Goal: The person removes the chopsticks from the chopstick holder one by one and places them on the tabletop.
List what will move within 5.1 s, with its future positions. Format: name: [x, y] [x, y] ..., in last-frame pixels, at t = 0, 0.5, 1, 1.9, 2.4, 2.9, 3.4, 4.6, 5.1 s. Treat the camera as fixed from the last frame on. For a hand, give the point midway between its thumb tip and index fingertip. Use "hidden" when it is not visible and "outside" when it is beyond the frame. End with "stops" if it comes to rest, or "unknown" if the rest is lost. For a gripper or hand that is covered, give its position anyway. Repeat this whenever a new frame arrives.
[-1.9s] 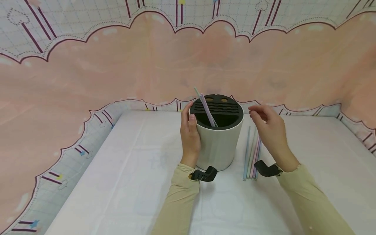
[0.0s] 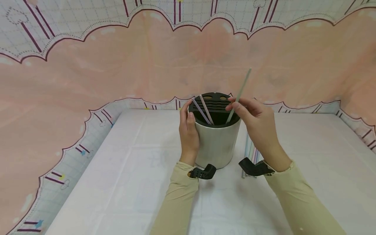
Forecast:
pale green chopstick: [238, 99] [278, 88] [278, 106] [258, 144] [256, 146] stops
right hand: [228, 102] [276, 84] [281, 96] [255, 132] [254, 132] [253, 132] [255, 131] [259, 125] [258, 105]

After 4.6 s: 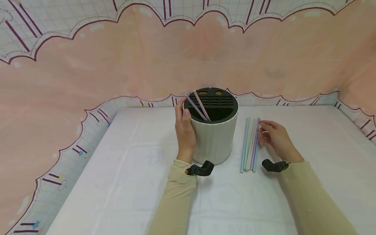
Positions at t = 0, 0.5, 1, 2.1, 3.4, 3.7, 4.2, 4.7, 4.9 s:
pale pink chopstick: [201, 105] [201, 105] [201, 105] [203, 107] [280, 100] [289, 108] [280, 127] [274, 136] [271, 135]
right hand: [256, 123] [254, 103] [222, 99] [203, 116] [276, 97] [295, 103] [287, 118] [272, 124] [265, 126]

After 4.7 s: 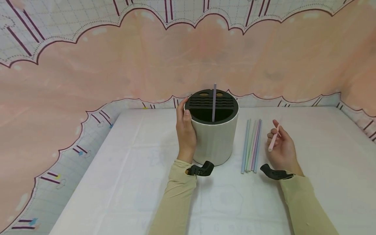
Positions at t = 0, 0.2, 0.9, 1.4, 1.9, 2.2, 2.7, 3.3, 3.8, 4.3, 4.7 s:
pale pink chopstick: [275, 135] [272, 134] [257, 139] [254, 142] [257, 142] [256, 143] [255, 143] stops
right hand: [273, 123] [266, 126] [255, 128] [252, 129] [248, 133] [247, 135] [248, 135] [252, 131] [257, 118] [242, 106] [224, 108]

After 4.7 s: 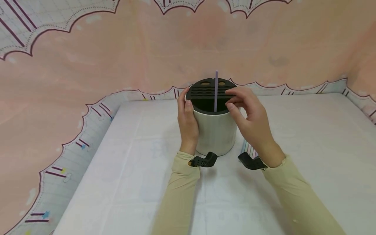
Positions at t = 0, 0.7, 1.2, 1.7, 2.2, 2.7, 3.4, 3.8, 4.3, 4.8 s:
lavender chopstick: [216, 93] [209, 93] [212, 94] [239, 93] [266, 88] [274, 92] [284, 107] [273, 118] [266, 121] [259, 128]
right hand: [224, 99] [210, 110] [210, 111] [223, 104] [244, 94] [273, 89] [281, 103] [269, 113] [261, 117] [255, 121]

